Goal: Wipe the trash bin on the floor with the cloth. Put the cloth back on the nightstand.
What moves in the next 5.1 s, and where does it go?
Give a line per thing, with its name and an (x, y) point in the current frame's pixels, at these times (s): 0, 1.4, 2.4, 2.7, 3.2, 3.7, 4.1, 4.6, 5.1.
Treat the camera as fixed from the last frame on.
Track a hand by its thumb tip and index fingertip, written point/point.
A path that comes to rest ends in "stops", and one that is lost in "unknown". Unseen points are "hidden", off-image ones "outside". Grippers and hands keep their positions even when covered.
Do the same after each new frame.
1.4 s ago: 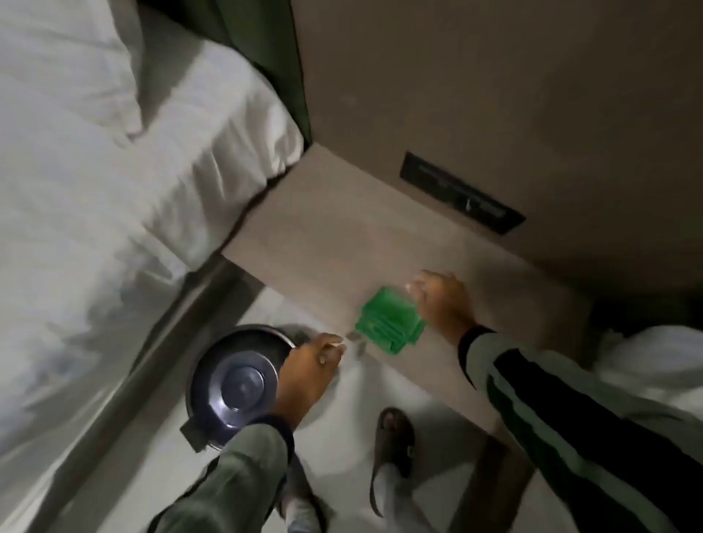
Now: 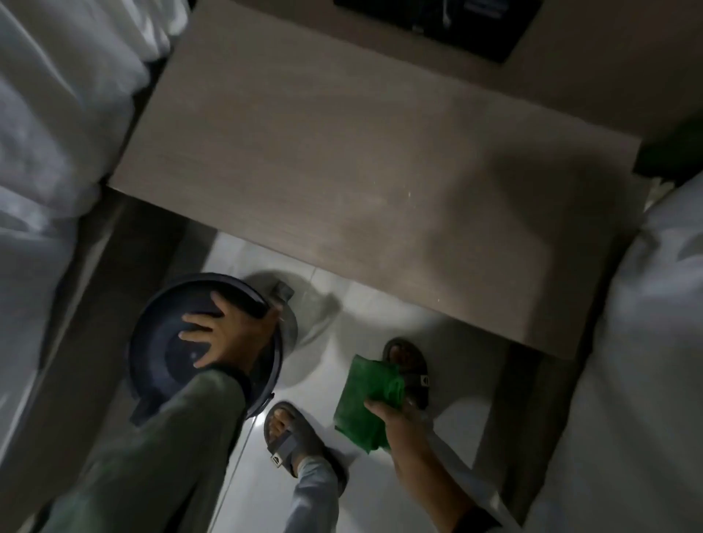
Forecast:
green cloth: (367, 401) (206, 338) (283, 346) (246, 365) (257, 367) (238, 405) (185, 387) (284, 351) (292, 219)
black pedal trash bin with lid: (209, 346) (192, 345) (188, 374) (192, 397) (197, 414) (199, 443) (188, 455) (214, 405) (254, 382)
left hand: (283, 306)/(215, 299) (171, 329)/(165, 314) (166, 438)/(128, 346) (179, 484)/(145, 384) (199, 425)/(137, 365) (176, 529)/(139, 412) outside/(135, 421) (242, 378)/(182, 368) (246, 321)/(253, 329)
right hand: (364, 406)/(371, 396) (220, 365)/(206, 324) (283, 367)/(293, 338) (261, 386)/(262, 351) (277, 388)/(269, 357) (257, 430)/(251, 394) (211, 404)/(190, 384) (288, 353)/(287, 337) (315, 253)/(307, 218)

